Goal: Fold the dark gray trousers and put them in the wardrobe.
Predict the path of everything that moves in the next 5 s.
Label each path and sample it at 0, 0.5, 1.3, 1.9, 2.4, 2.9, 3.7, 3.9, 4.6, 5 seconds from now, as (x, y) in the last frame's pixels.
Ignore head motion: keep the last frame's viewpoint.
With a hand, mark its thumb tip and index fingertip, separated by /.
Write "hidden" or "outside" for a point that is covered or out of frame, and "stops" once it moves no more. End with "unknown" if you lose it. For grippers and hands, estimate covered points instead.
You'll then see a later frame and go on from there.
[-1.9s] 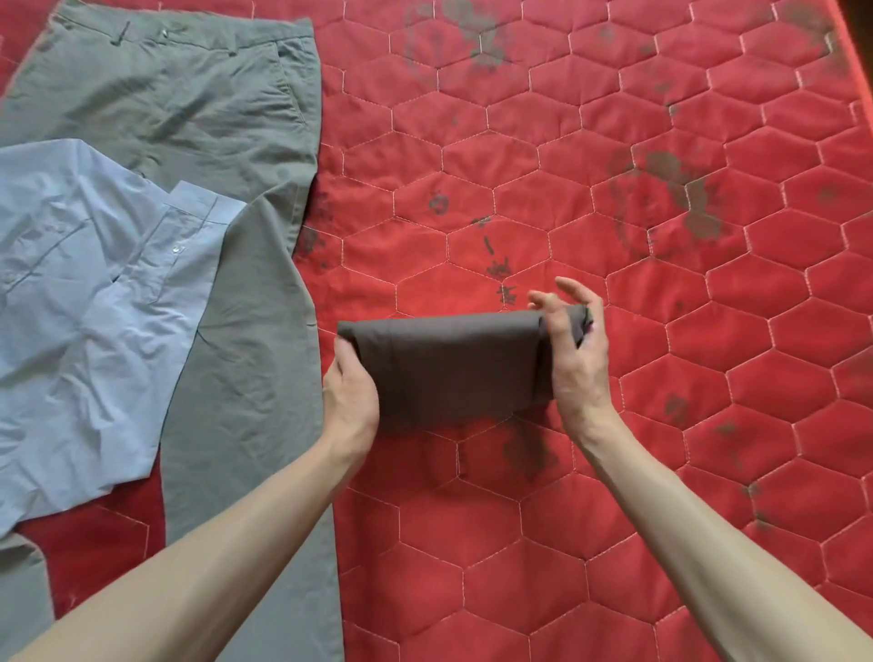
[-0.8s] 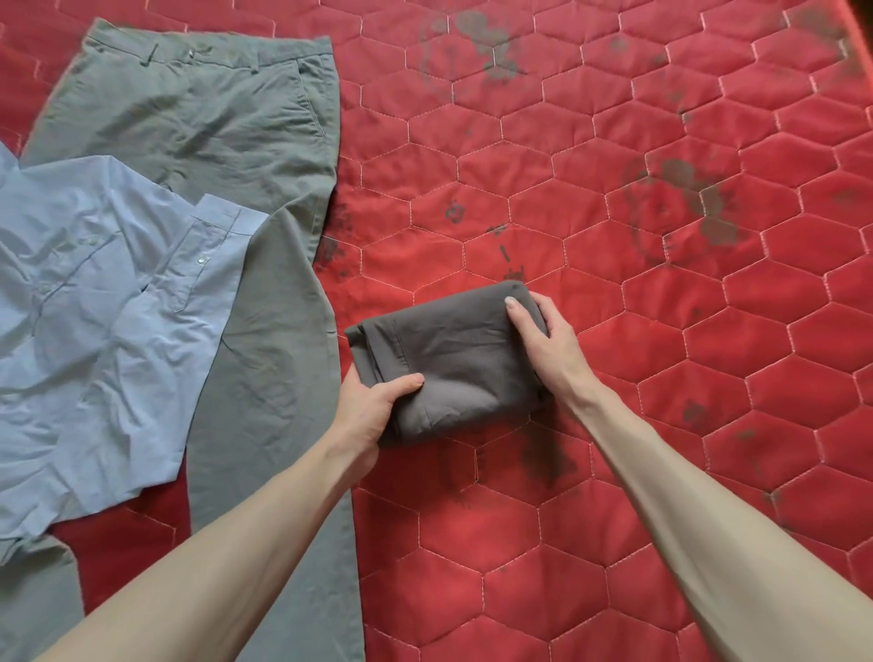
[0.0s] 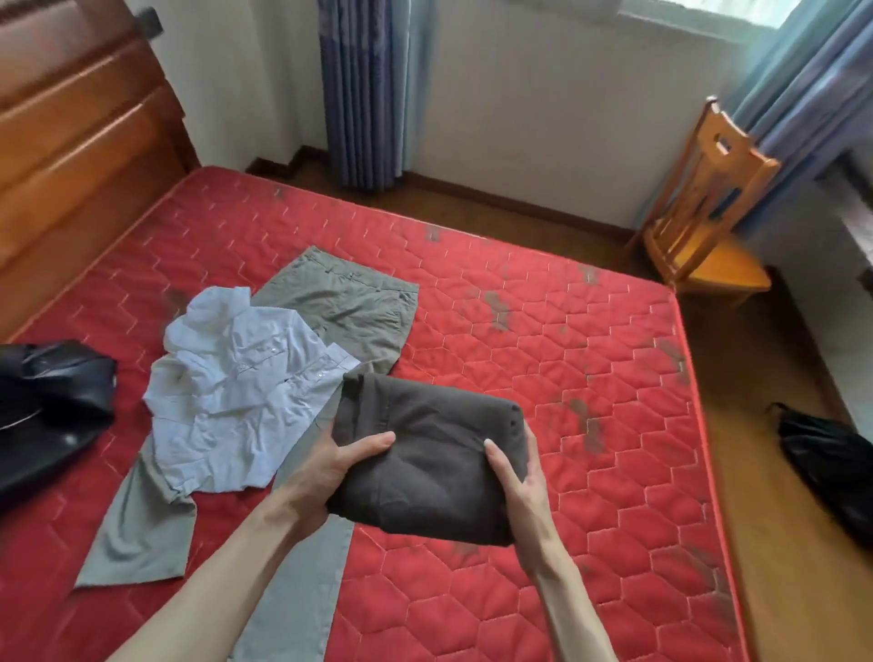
dark gray trousers: (430, 459) (222, 561) hidden hidden hidden hidden hidden hidden hidden hidden
left hand: (398, 438)/(391, 411) (34, 618)/(82, 532) unknown
right hand: (480, 445)/(501, 412) (317, 514)/(349, 397) unknown

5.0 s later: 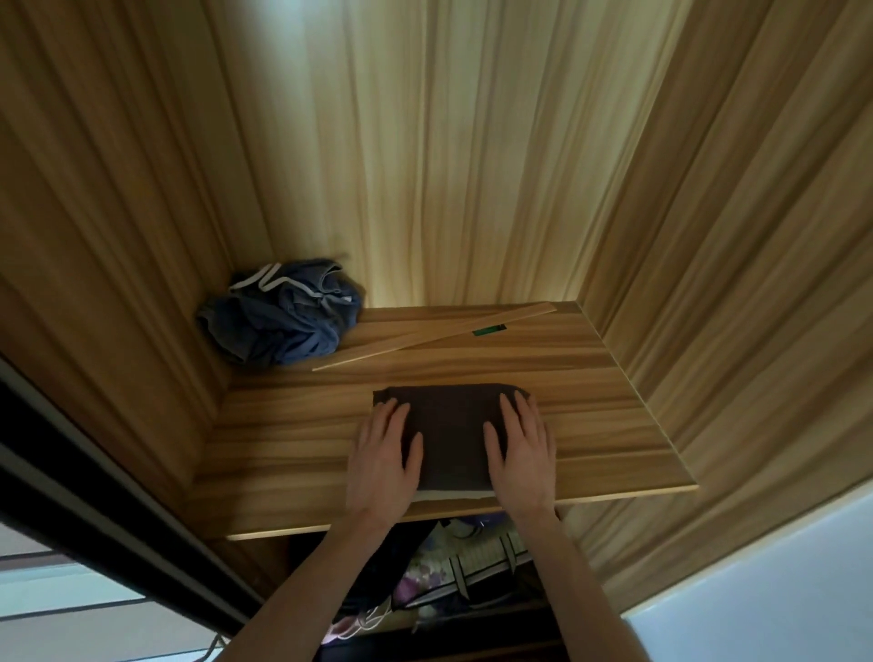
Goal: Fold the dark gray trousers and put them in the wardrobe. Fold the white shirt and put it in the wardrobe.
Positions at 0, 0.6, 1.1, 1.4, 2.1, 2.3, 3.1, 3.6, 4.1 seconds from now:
left hand: (416, 432)/(404, 404) (398, 457)/(384, 420) outside unknown
right hand: (493, 424)/(506, 398) (479, 451)/(493, 417) outside/(269, 584) outside unknown

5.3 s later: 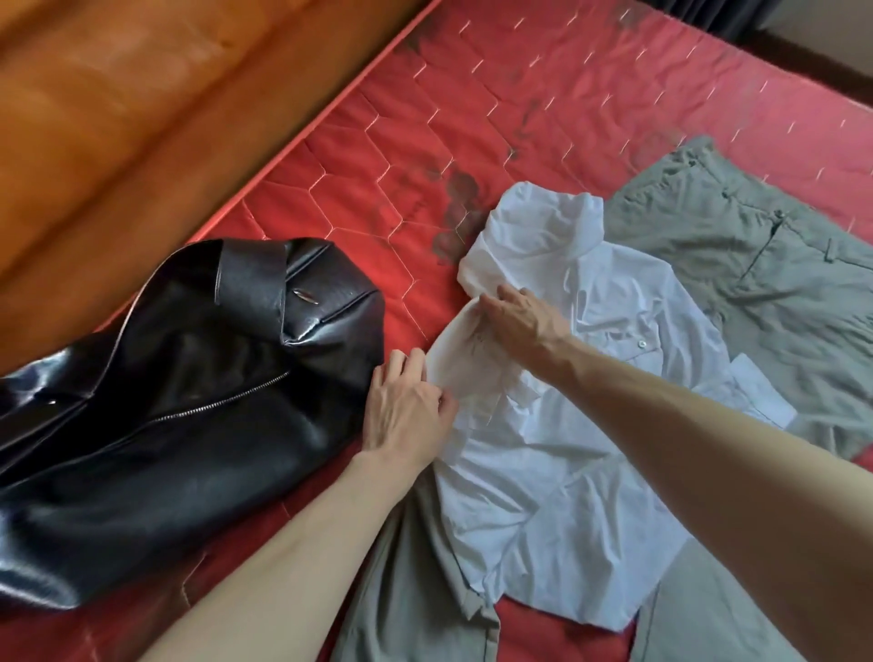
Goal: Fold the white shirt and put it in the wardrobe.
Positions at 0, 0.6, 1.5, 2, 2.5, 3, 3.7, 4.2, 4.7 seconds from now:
white shirt: (566, 423) (645, 470) hidden hidden hidden hidden hidden hidden hidden
left hand: (442, 392)/(426, 414) (523, 391)/(524, 381) unknown
right hand: (497, 316)/(484, 303) outside/(856, 303) unknown

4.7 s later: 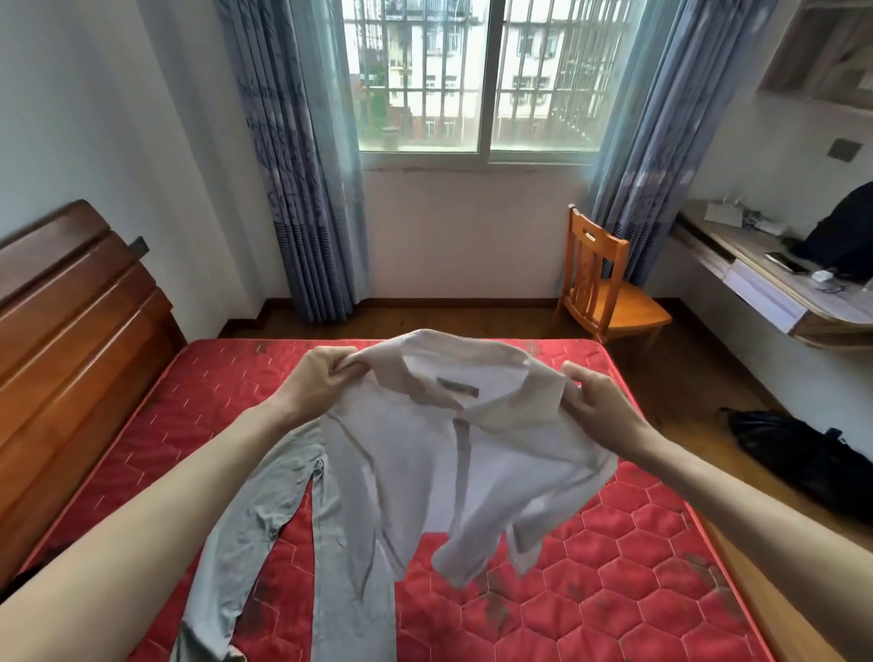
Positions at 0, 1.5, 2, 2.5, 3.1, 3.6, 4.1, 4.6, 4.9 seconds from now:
white shirt: (457, 457) (497, 584) (461, 542) (456, 564) (462, 575) (470, 554) (468, 549) (474, 534) (482, 522)
left hand: (369, 366)/(349, 387) (390, 472)/(349, 484) (386, 469)/(380, 477) (395, 488)/(394, 479) (459, 560)/(453, 555) (494, 518)/(487, 497) (500, 493)/(499, 478) (516, 482)/(519, 472) (519, 477)/(519, 473)
right hand: (549, 379)/(565, 400) (589, 496)/(621, 518) (525, 462)/(533, 467) (512, 481)/(511, 477) (556, 561)/(569, 556) (586, 532)/(589, 538) (631, 492)/(641, 488) (645, 507)/(672, 519) (651, 504)/(669, 506)

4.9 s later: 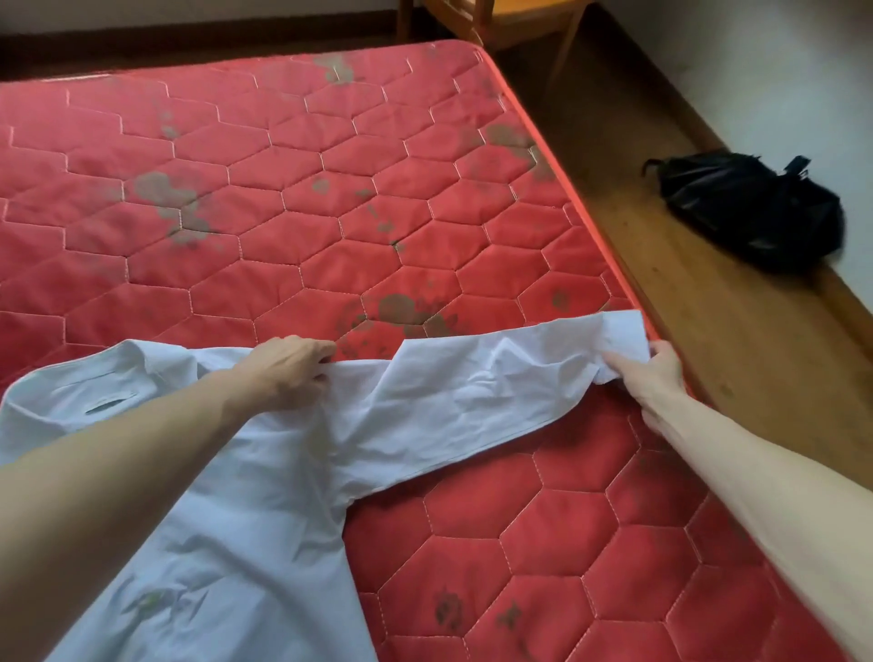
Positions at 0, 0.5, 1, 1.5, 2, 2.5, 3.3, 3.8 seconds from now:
white shirt: (205, 539) (217, 546) (195, 510) (205, 518) (183, 557) (143, 633) outside outside
left hand: (314, 376)/(307, 372) (322, 358)/(309, 353) (394, 401)/(378, 347) (427, 409)/(404, 358) (352, 462)/(312, 413) (375, 506)/(345, 462) outside outside
right hand: (598, 357)/(629, 352) (679, 379)/(703, 378) (433, 379)/(436, 335) (652, 370)/(704, 367) (641, 372)/(659, 366) (541, 341)/(558, 381) outside (238, 509)/(279, 464)

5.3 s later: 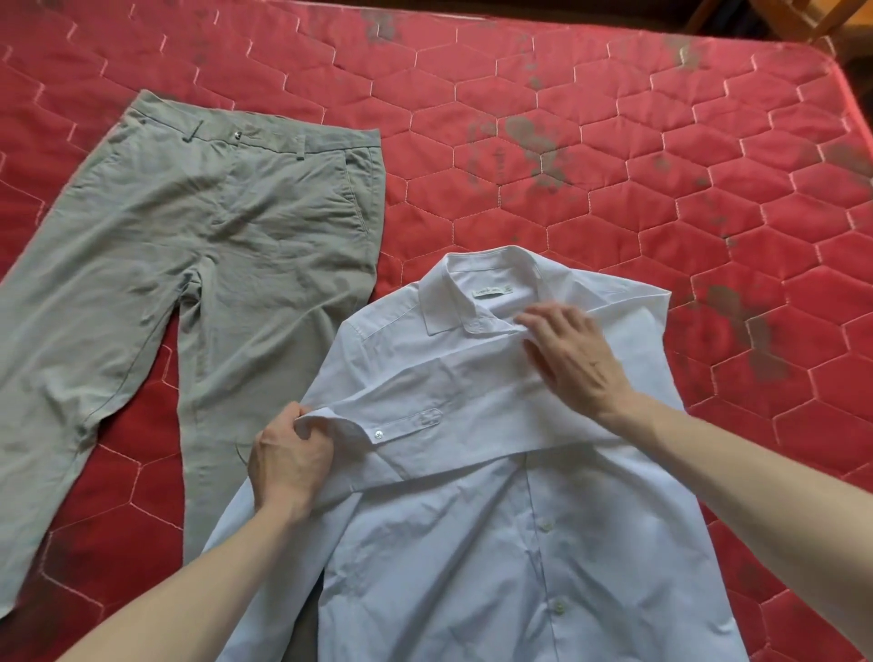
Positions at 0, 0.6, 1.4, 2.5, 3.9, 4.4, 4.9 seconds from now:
white shirt: (511, 478) (502, 495) (490, 513) (462, 542) (426, 521) (399, 525) (374, 571)
left hand: (308, 420)/(311, 439) (275, 434)/(281, 428) (186, 634)/(149, 651) (24, 561)/outside outside outside outside/(14, 489)
right hand: (530, 338)/(521, 315) (420, 358)/(412, 334) (351, 454)/(348, 403) (241, 503)/(253, 456) (303, 399)/(284, 358) (192, 492)/(173, 431) (37, 548)/outside

